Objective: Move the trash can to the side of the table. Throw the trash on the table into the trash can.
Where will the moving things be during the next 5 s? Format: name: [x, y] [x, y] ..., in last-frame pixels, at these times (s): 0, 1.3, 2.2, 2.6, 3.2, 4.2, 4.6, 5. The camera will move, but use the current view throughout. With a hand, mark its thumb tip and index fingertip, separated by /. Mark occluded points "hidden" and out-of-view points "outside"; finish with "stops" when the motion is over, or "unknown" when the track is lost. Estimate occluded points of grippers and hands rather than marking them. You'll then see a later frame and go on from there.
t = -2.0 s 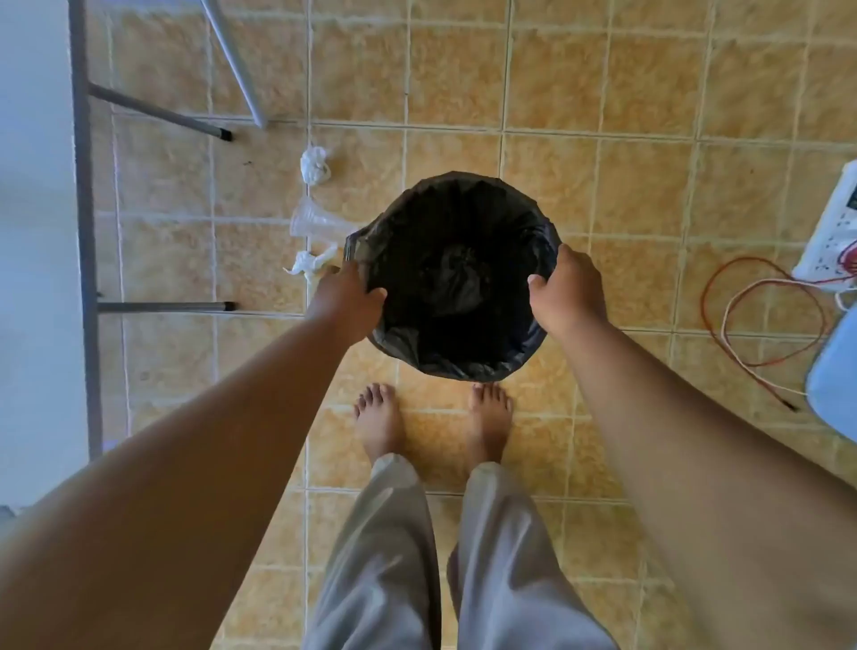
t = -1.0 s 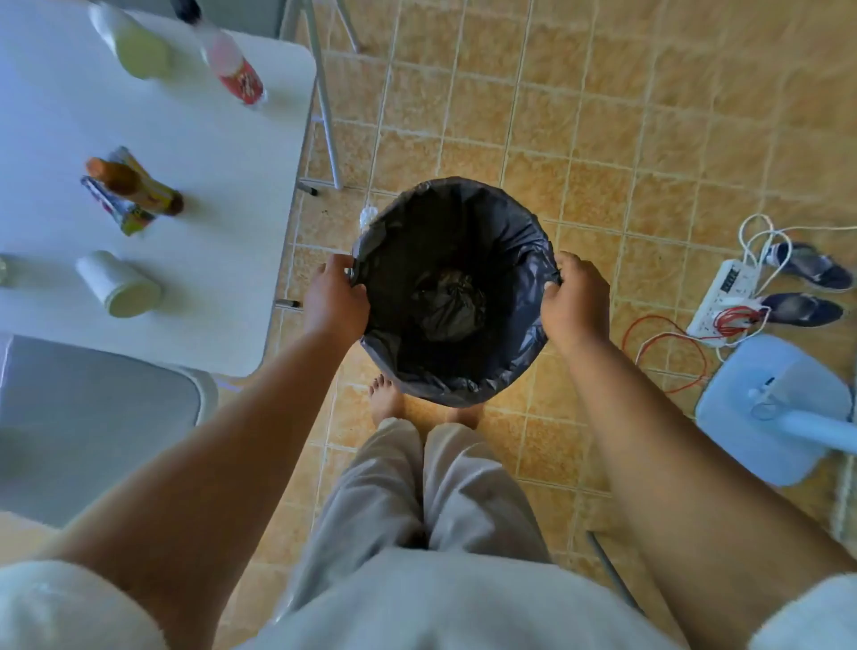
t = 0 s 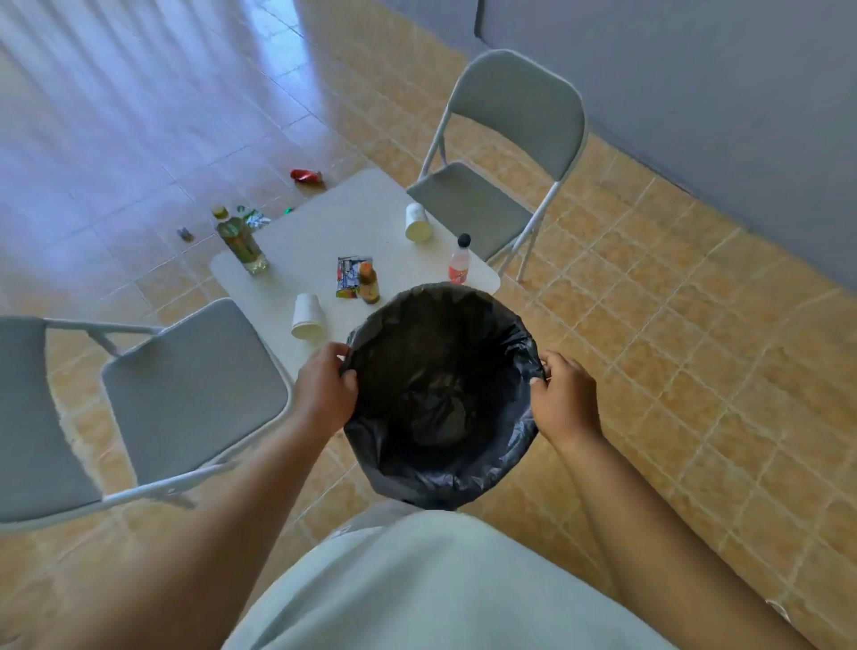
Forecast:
trash can with black liner: [442, 394] [379, 346] [367, 333] [365, 332] [365, 332] [365, 332] [365, 332] [353, 340]
small brown bottle with orange cap: [368, 283] [368, 283] [367, 277] [367, 274] [347, 238] [368, 356] [348, 350] [348, 350]
left hand: [347, 370]/[349, 353] [357, 415]/[333, 412] [358, 368]/[306, 377] [359, 361]/[309, 380] [356, 359]/[308, 378] [355, 362]/[310, 383] [349, 379]/[305, 383] [339, 409]/[291, 404]
right hand: [543, 379]/[540, 356] [402, 265]/[375, 259] [374, 265]/[353, 261] [372, 266]/[357, 260] [349, 226]/[347, 217] [353, 344]/[347, 343] [354, 266]/[330, 253] [351, 289]/[318, 274]

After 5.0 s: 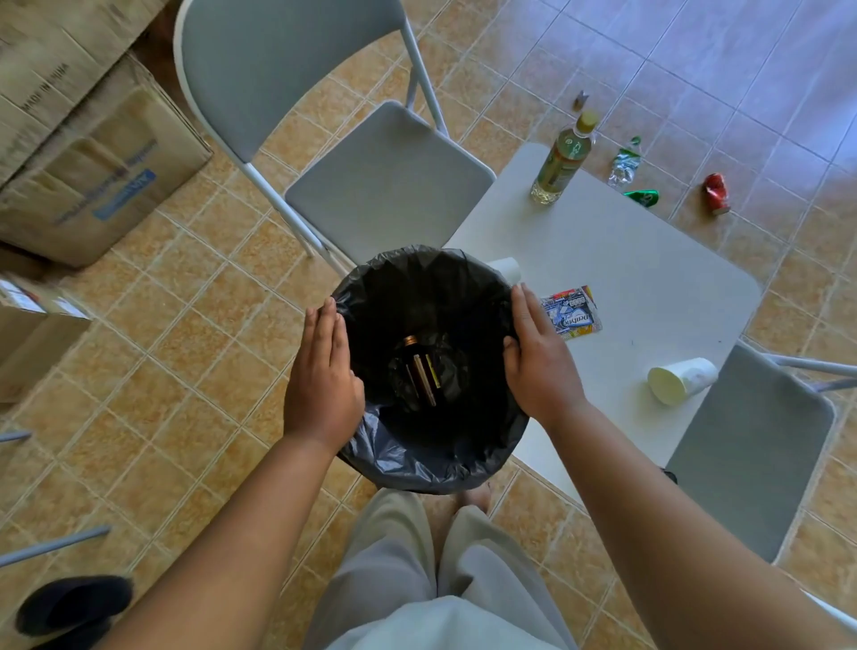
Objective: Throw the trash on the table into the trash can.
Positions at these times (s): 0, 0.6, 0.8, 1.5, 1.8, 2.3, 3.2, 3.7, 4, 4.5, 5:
trash can with black liner: [428, 369] [487, 289] stops
white paper cup: [505, 271] [505, 271] [510, 257] [531, 205] [460, 311] [487, 300] stops
tea bottle with yellow cap: [564, 158] [564, 158] [564, 158] [564, 158] [564, 158] [564, 158] [564, 158] [557, 162] [563, 173] [615, 90] [459, 286]
left hand: [345, 373]/[333, 316] [368, 352]/[328, 304] [367, 354]/[327, 305] [369, 352]/[331, 305] [387, 346]/[347, 299] [402, 339]/[365, 294] [436, 273]/[402, 229] stops
right hand: [513, 337]/[519, 287] [509, 271]/[514, 246] [510, 278]/[494, 259] [524, 237]/[562, 189] [460, 342]/[487, 294] [503, 348]/[528, 302] [573, 191]/[596, 167] [591, 160]/[584, 123] [590, 169]/[590, 151] [677, 47]/[726, 3] [453, 246]/[464, 238]

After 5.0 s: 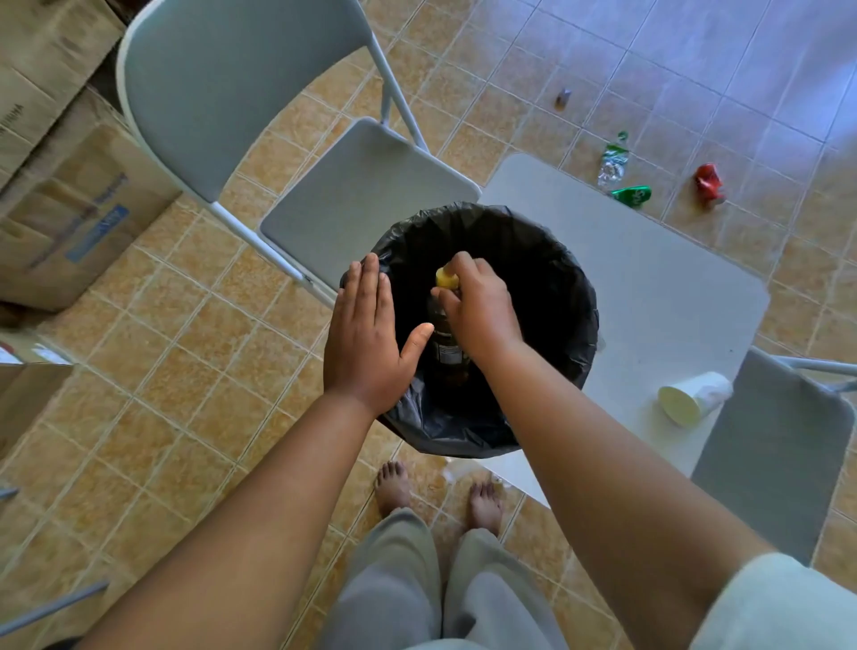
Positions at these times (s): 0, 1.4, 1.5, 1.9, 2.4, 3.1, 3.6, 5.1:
tea bottle with yellow cap: [449, 328] [480, 341] stops
colorful snack wrapper: [584, 334] [584, 334] [584, 334] [587, 316] [578, 322] [540, 347] [642, 408] [642, 408]
clear bottle with red label and black cap: [658, 504] [658, 504] [658, 504] [658, 504] [658, 504] [658, 504] [658, 504] [661, 417]
left hand: [422, 320]/[378, 272] [423, 323]/[378, 273] [423, 323]/[379, 273] [422, 323]/[381, 272] [423, 324]/[381, 273] [461, 347]/[416, 292] [522, 384]/[479, 322] [534, 392]/[494, 328]
right hand: [438, 285]/[449, 276] [610, 323]/[625, 295] [625, 322]/[632, 302] [568, 354]/[580, 329] [585, 352]/[586, 328] [544, 393]/[568, 340] [602, 427]/[641, 384] [705, 388]/[746, 348]

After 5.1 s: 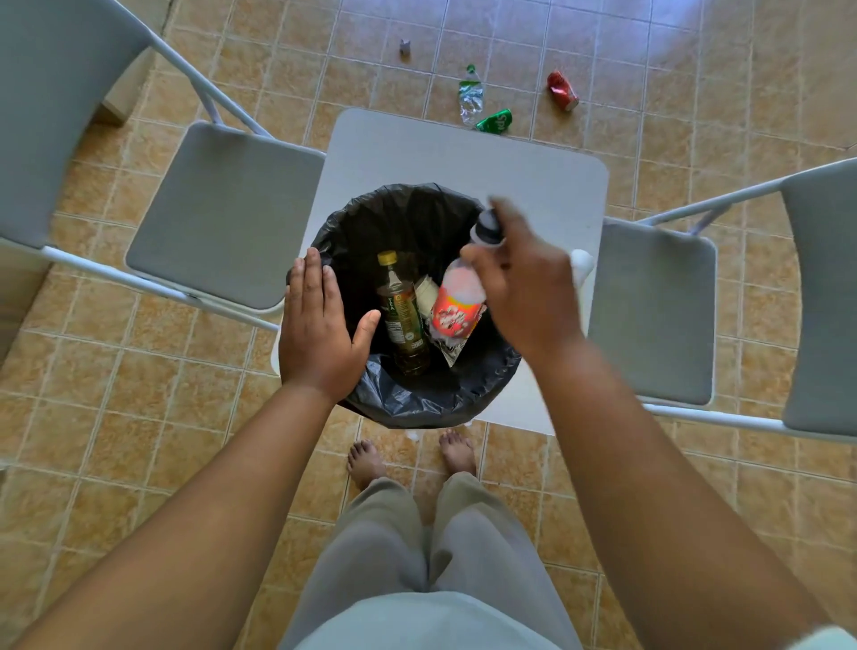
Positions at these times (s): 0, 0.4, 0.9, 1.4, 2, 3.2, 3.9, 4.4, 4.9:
trash can with black liner: [415, 304] [415, 304] [415, 304] [415, 304] [415, 304] [415, 304] [448, 274] [448, 301] [444, 473]
clear bottle with red label and black cap: [463, 285] [438, 330] [482, 513] stops
white paper cup: [580, 265] [580, 265] [580, 265] [580, 265] [573, 262] [442, 318] [471, 489] stops
left hand: [372, 308]/[322, 266] [371, 308]/[321, 266] [378, 301]/[329, 256] [403, 270]/[354, 227] [402, 270]/[355, 225] [402, 271]/[356, 229] [362, 286]/[353, 229] [349, 276]/[381, 226] [363, 396]/[416, 354]
right hand: [472, 243]/[494, 198] [450, 308]/[459, 249] [492, 293]/[519, 248] [517, 254]/[546, 213] [565, 288]/[560, 265] [459, 284]/[452, 270] [546, 273]/[555, 222] [543, 357]/[566, 304] [513, 583]/[558, 537]

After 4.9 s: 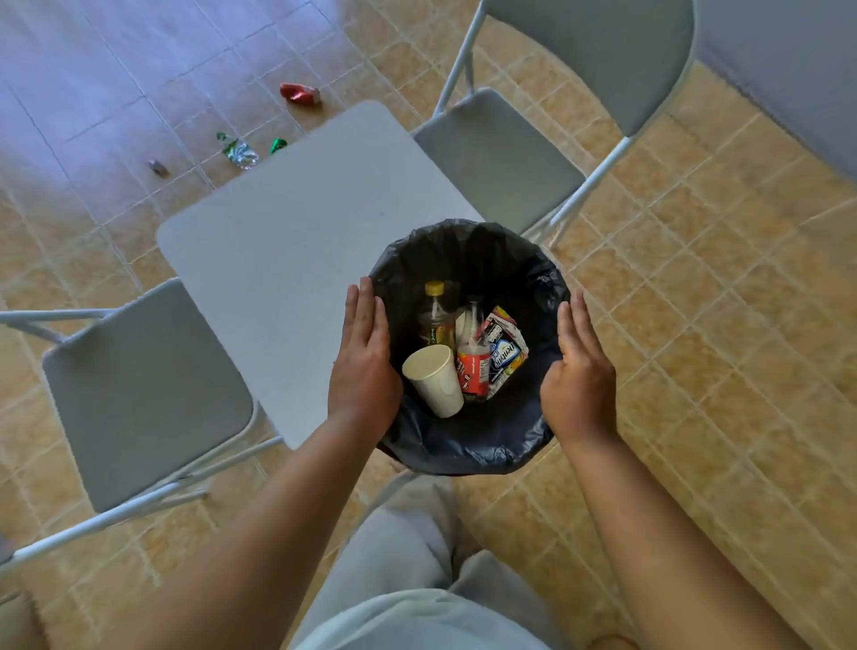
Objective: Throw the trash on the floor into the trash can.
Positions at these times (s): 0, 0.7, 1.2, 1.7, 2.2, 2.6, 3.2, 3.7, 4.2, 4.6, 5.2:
trash can with black liner: [469, 347] [525, 522] [539, 441] [547, 403] [534, 396] stops
clear plastic cup: [446, 399] [446, 399] [446, 399] [446, 399] [446, 399] [446, 399] [446, 399] [446, 399] [456, 373] [523, 361] [546, 422]
left hand: [369, 362]/[373, 296] [466, 503]/[492, 460] [495, 425]/[509, 399] [512, 377]/[531, 359] [527, 389]/[533, 360] [524, 387]/[530, 358] [521, 385]/[524, 357] [457, 360]/[444, 361] [453, 352]/[448, 355] [506, 346]/[507, 345] [527, 390]/[535, 375]
right hand: [576, 361]/[569, 305] [596, 577]/[603, 533] [588, 486]/[597, 459] [599, 435]/[608, 413] [578, 418]/[605, 404] [565, 421]/[595, 405] stops

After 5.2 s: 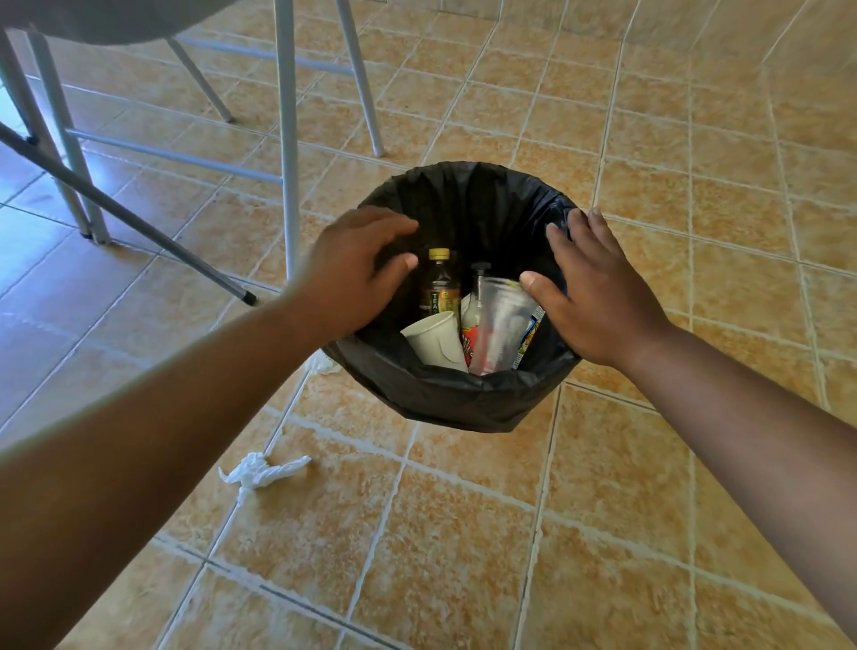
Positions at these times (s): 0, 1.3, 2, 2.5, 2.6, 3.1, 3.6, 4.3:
twisted white tissue: [261, 472] [283, 356] [457, 345] [469, 371] stops
crumpled white tissue ball: [320, 362] [320, 362] [320, 362] [320, 362] [320, 362] [320, 362] [324, 353] [274, 224]
left hand: [412, 255]/[412, 218] [278, 362]/[276, 355] [452, 311]/[447, 284] [377, 245]/[356, 203] [382, 249]/[359, 207] [313, 231]/[331, 243] [321, 396]/[331, 366] [285, 220]/[273, 218]

